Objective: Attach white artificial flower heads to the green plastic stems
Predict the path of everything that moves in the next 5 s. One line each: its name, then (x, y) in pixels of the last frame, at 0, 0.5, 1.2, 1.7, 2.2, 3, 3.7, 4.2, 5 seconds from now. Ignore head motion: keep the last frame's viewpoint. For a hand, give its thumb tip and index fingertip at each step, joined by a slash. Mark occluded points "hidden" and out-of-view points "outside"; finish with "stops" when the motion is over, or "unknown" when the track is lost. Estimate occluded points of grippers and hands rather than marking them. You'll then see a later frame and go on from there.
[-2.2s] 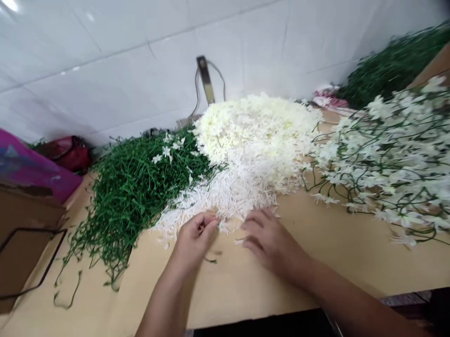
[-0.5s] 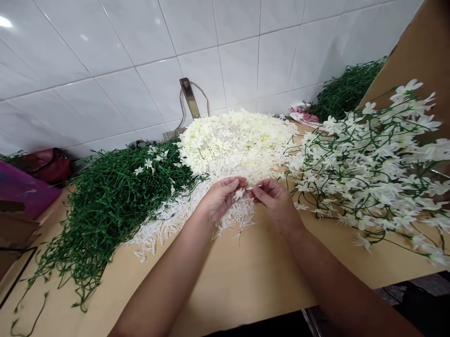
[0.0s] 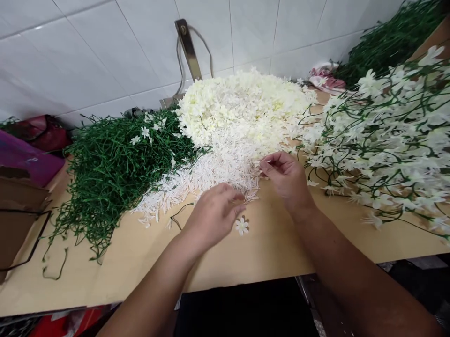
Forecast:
white flower head: (242, 226) (236, 208) (233, 204) (232, 203) (230, 203) (232, 204) (232, 203) (234, 207) (230, 221)
left hand: (242, 204)/(245, 200) (236, 210)/(229, 213) (233, 207)/(227, 207) (233, 205)/(228, 202) (233, 208)/(228, 202) (231, 209)/(230, 201) (231, 210)/(230, 198) (231, 210)/(232, 211) (188, 230)/(191, 222)
right hand: (259, 163)/(264, 164) (243, 207)/(245, 210) (236, 207)/(238, 209) (236, 206)/(240, 208) (235, 207)/(237, 209) (238, 210)/(236, 211) (232, 209)/(237, 209) (231, 211)/(240, 206) (224, 224)/(230, 221)

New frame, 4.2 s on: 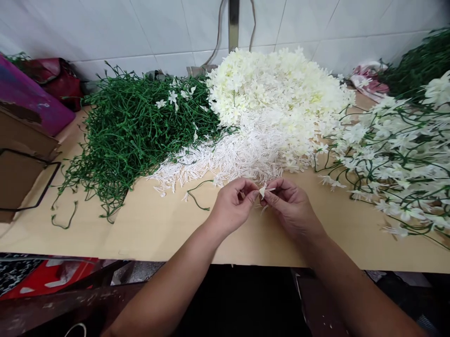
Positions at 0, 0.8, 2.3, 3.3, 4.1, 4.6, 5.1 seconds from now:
green plastic stem with white flower: (193, 191) (195, 184) (221, 234) (226, 232) (228, 244) (228, 244) (226, 247)
white flower head: (263, 191) (255, 204) (236, 201) (236, 205) (236, 210) stops
left hand: (259, 193)/(259, 195) (206, 205)/(211, 198) (225, 202)/(223, 209) (234, 198)/(228, 209) (232, 206)/(228, 216) stops
right hand: (265, 193)/(270, 191) (251, 205)/(255, 204) (239, 203)/(242, 201) (233, 207)/(240, 206) (233, 211)/(240, 214) stops

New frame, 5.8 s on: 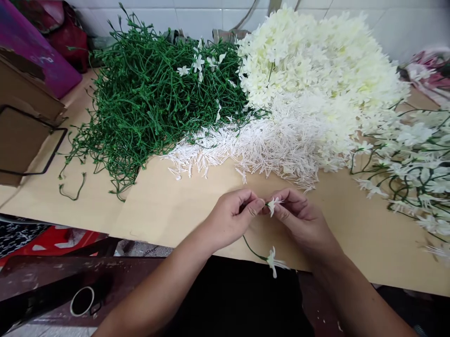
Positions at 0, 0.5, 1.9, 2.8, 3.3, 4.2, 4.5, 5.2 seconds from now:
white flower head: (272, 205) (268, 205) (270, 207) (273, 217) (273, 218) hidden hidden hidden
left hand: (265, 202)/(261, 213) (263, 200)/(259, 214) (259, 207)/(261, 216) (257, 216)/(259, 227) (259, 219)/(257, 230) (264, 203)/(266, 216) (265, 209)/(266, 219) (264, 214)/(265, 223)
right hand: (271, 206)/(272, 206) (266, 207)/(269, 206) (268, 206)/(272, 207) (271, 216)/(272, 214) (268, 216)/(272, 217) unknown

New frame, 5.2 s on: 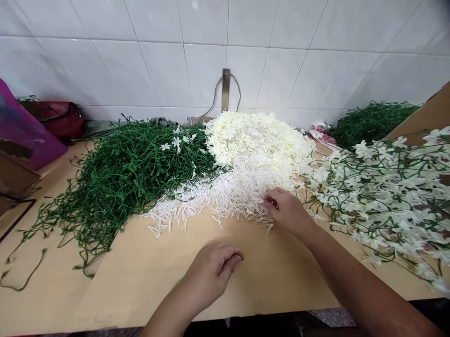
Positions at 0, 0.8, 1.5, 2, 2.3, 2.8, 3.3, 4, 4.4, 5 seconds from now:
white flower head: hidden hidden (251, 168) (253, 202) (253, 204) (254, 204) (257, 208) (257, 207) (263, 205) (267, 206)
left hand: (237, 256)/(240, 265) (247, 163)/(248, 162) (256, 162)/(253, 164) (257, 205)/(252, 202) (255, 208)/(252, 201) (253, 202)/(253, 199) (260, 208)/(256, 207) (239, 199)/(238, 201) (210, 183)/(215, 184) (225, 169)/(220, 171)
right hand: (266, 202)/(263, 204) (290, 183)/(284, 183) (282, 188)/(279, 190) (260, 205)/(261, 205) (259, 207)/(259, 212) (257, 207)/(257, 207) (256, 208)/(259, 208) (259, 206)/(261, 210) (264, 204)/(265, 209) (267, 203)/(267, 207)

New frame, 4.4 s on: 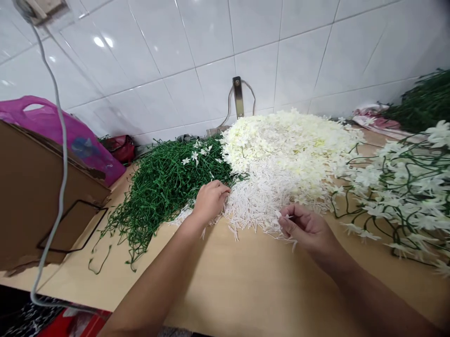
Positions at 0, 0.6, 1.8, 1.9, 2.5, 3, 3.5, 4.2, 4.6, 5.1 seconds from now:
white flower head: (278, 218) (281, 220) (265, 230) (264, 232) (270, 225) (271, 229) (275, 232) (274, 234) (272, 237) (271, 229)
green plastic stem: hidden (226, 197) (259, 231) (259, 232) (265, 227) (265, 230) (270, 232) (269, 234) (267, 240) (268, 232)
left hand: (226, 192)/(231, 192) (234, 179)/(229, 181) (262, 232)/(262, 240) (262, 233)/(260, 241) (261, 230)/(263, 238) (258, 233)/(262, 243) (262, 235)/(263, 247) (261, 235)/(263, 246) (257, 242)/(256, 249) (262, 229)/(265, 246)
right hand: (278, 217)/(282, 222) (280, 217)/(284, 221) (263, 229)/(269, 233) (263, 231)/(269, 236) (267, 224)/(269, 226) (266, 229)/(266, 229) (266, 231)/(271, 233) (264, 234)/(268, 236) (261, 240)/(269, 240) (264, 230)/(267, 232)

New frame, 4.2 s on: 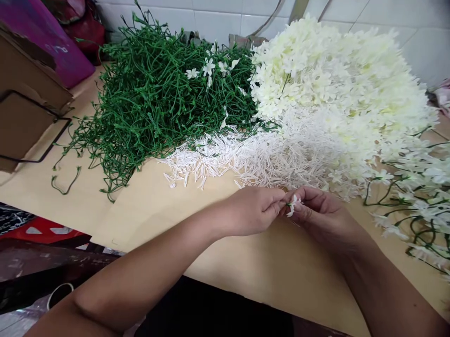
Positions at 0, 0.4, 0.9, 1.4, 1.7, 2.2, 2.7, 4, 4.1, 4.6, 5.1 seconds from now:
white flower head: (292, 206) (288, 209) (291, 200) (295, 202) (297, 210) (291, 218) (289, 215) (272, 238) (275, 244) (273, 229) (273, 229)
green plastic stem: (285, 204) (281, 209) (287, 202) (288, 202) (290, 210) (285, 216) (283, 214) (243, 226) (243, 225) stops
left hand: (283, 206)/(281, 218) (273, 211)/(271, 219) (289, 199)/(284, 218) (287, 202)/(283, 217) (290, 209)/(287, 224) (289, 210)/(280, 222) (283, 210)/(275, 223) (269, 212)/(265, 222) (267, 207)/(264, 214) (276, 195)/(277, 195) (275, 181)/(271, 181)
right hand: (291, 207)/(293, 209) (285, 212)/(290, 214) (294, 203)/(293, 204) (294, 205)/(294, 201) (294, 213)/(299, 211) (287, 219)/(292, 218) (286, 216)/(291, 216) (297, 224)/(287, 219) (296, 217)/(288, 218) (301, 211)/(295, 213) (277, 206)/(282, 203)

